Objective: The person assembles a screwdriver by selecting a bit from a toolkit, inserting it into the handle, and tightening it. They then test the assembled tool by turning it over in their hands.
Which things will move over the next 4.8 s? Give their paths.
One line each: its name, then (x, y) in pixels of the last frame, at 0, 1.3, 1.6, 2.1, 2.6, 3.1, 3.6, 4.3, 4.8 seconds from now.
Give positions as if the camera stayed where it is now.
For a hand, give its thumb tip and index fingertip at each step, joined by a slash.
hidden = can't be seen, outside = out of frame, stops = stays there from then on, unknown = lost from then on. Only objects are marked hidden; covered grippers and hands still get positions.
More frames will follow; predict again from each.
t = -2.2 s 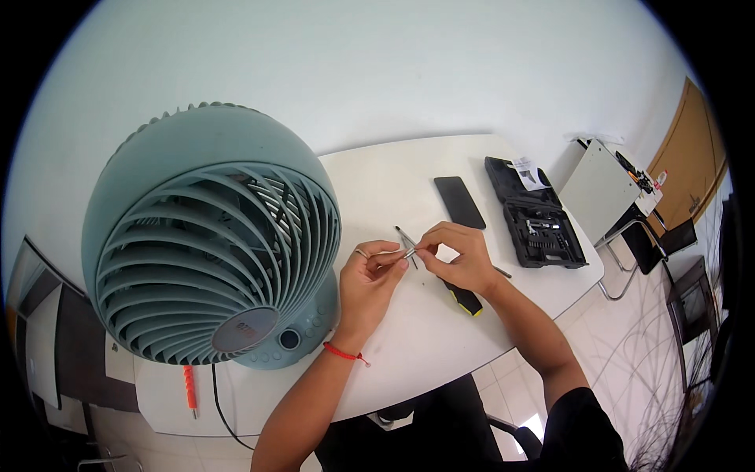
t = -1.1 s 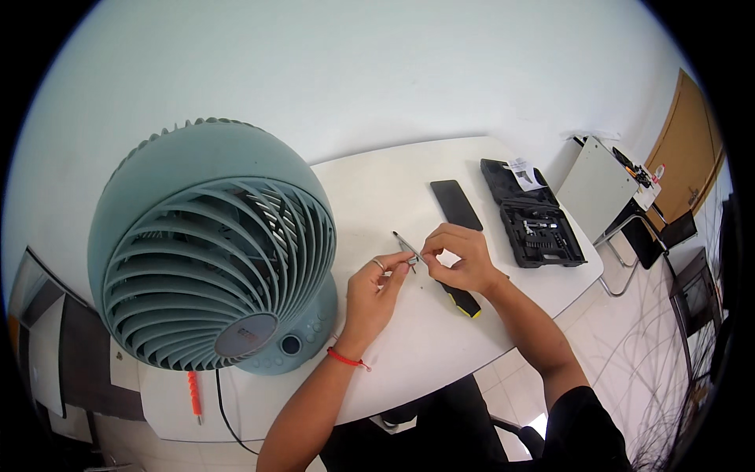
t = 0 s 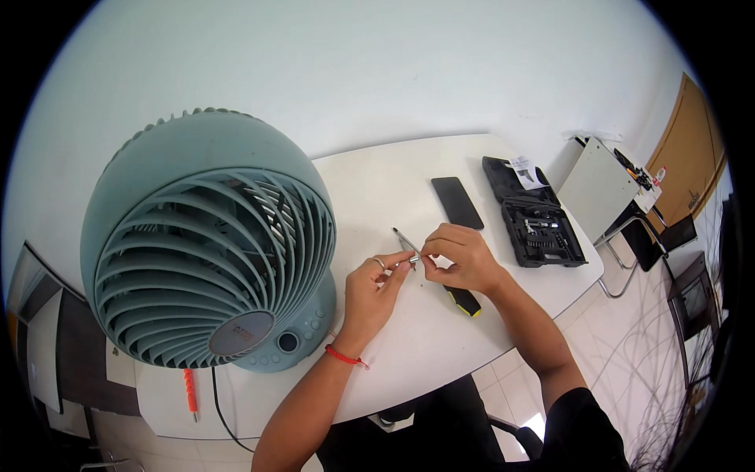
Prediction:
small silver metal bit holder: (414, 257) (412, 256) (412, 255) (411, 254) (410, 255) (408, 254) (395, 253) stops
left hand: (406, 265)/(409, 255) (404, 263)/(405, 253) (403, 262)/(405, 252) (402, 263)/(406, 250) (403, 264)/(406, 250) (401, 265)/(402, 251) (384, 260)/(391, 249) (383, 261)/(391, 250) (389, 261)/(398, 251)

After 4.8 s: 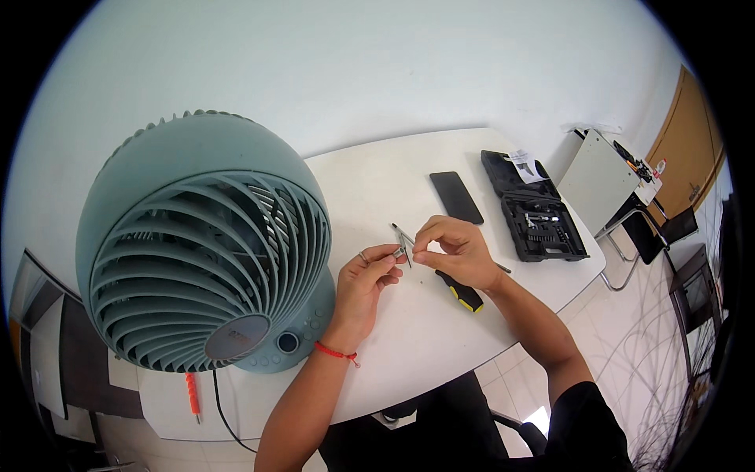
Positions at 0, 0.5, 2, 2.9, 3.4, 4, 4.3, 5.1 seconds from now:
small silver metal bit holder: (399, 253) (400, 253) (408, 259) stops
left hand: (388, 259)/(397, 249) (390, 260)/(398, 250) (400, 265)/(406, 254) (409, 269)/(418, 259) (402, 266)/(416, 258) (401, 260)/(415, 256) (405, 263)/(415, 259) (402, 264)/(418, 261)

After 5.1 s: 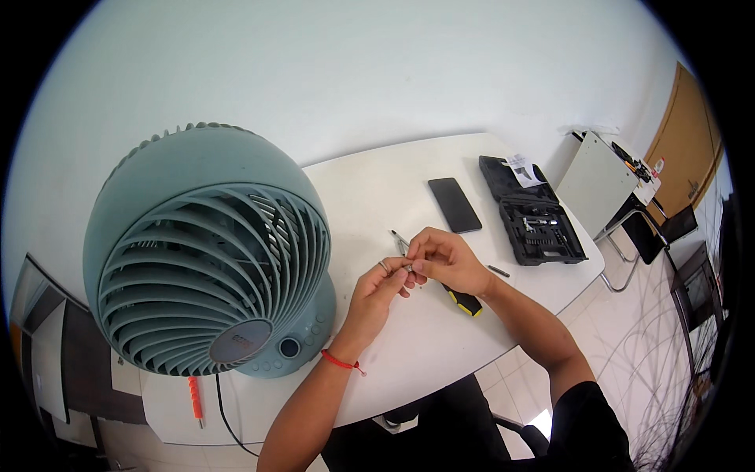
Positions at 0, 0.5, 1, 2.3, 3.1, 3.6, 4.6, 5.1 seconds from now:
small silver metal bit holder: (408, 268) (408, 264) hidden (403, 275) (366, 261) hidden hidden (376, 300)
long thin dark screwdriver bit: (405, 257) (405, 257) (405, 257) (405, 257) (405, 257) (405, 257) (408, 264) (441, 193)
left hand: (402, 269)/(417, 267) (403, 267)/(417, 265) (410, 276)/(419, 288) (390, 267)/(405, 286) (361, 258)/(358, 287) (403, 276)/(396, 289) (400, 290)/(392, 265) (453, 353)/(474, 392)
right hand: (414, 264)/(411, 259) (413, 265)/(407, 255) (419, 278)/(399, 263) (408, 270)/(399, 268) (432, 232)/(417, 243) (476, 192)/(477, 228) (408, 260)/(407, 259) (430, 203)/(412, 198)

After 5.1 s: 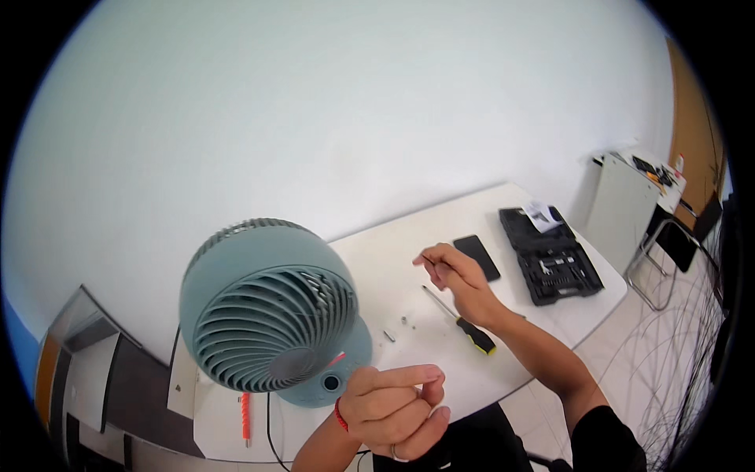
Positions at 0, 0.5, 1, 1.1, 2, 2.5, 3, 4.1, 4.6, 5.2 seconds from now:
long thin dark screwdriver bit: (429, 261) (380, 332) (340, 348) (339, 343) (347, 337) (346, 338) (341, 338) (379, 263) (373, 286) (380, 278)
left hand: (432, 379)/(445, 408) (323, 365)/(361, 406) (337, 358)/(347, 398) (340, 351)/(354, 396) (344, 346)/(364, 387) (343, 345)/(363, 386) (338, 345)/(358, 390) (336, 336)/(330, 385) (344, 347)/(328, 387) (324, 367)/(268, 394)
right hand: (432, 267)/(419, 264) (385, 339)/(377, 331) (345, 358)/(347, 343) (348, 353)/(346, 337) (362, 345)/(357, 336) (359, 346)/(356, 340) (356, 345)/(352, 337) (364, 339)/(387, 271) (356, 357)/(382, 282) (360, 345)/(398, 280)

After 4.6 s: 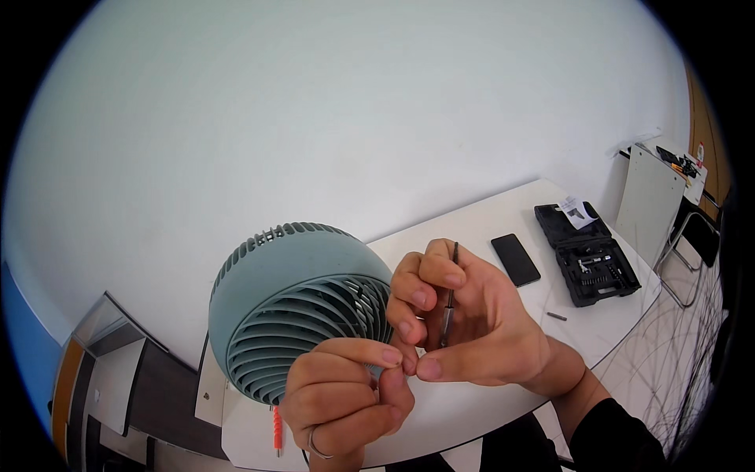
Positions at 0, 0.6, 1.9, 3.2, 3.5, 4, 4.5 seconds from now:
long thin dark screwdriver bit: (449, 297) (460, 287) (446, 345) (398, 360) (399, 357) (393, 355) (393, 357)
left hand: (407, 364)/(386, 408) (384, 388)/(319, 419) (405, 358)/(337, 394) (398, 358)/(371, 410) (396, 357)/(370, 410) (392, 351)/(367, 407) (389, 349)/(364, 406)
right hand: (421, 374)/(448, 290) (424, 361)/(464, 287) (423, 352)/(422, 357) (410, 361)/(410, 355) (408, 362)/(408, 351) (410, 358)/(405, 340) (414, 359)/(403, 340)

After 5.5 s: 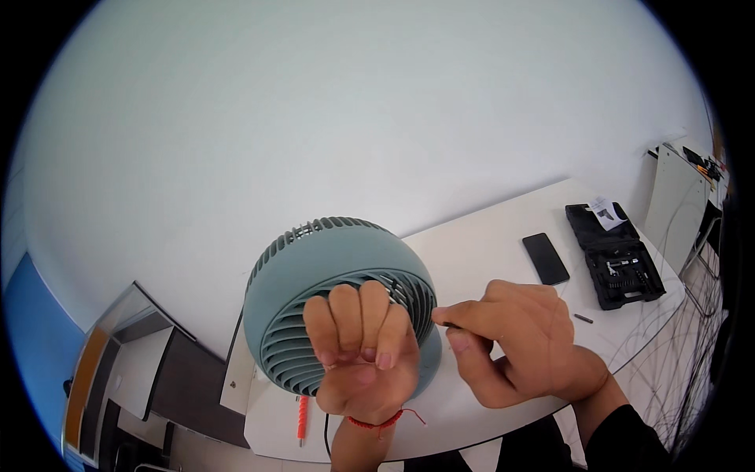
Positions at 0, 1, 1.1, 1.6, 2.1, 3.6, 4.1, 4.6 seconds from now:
long thin dark screwdriver bit: (454, 327) (509, 303) (511, 302) (482, 316) (533, 227) hidden (615, 184) (593, 182)
left hand: (375, 369)/(326, 358) (377, 395)/(296, 377) (366, 388)/(292, 366) (377, 373)/(349, 339) (410, 357)/(408, 332) (383, 361)/(387, 348) (517, 433)/(499, 417) (429, 423)/(435, 431)
right hand: (457, 332)/(449, 316) (486, 292)/(480, 282) (487, 292)/(482, 280) (436, 343)/(422, 287) (519, 218)/(507, 272) (540, 280)/(543, 278) (625, 200)/(602, 198) (618, 191)/(594, 193)

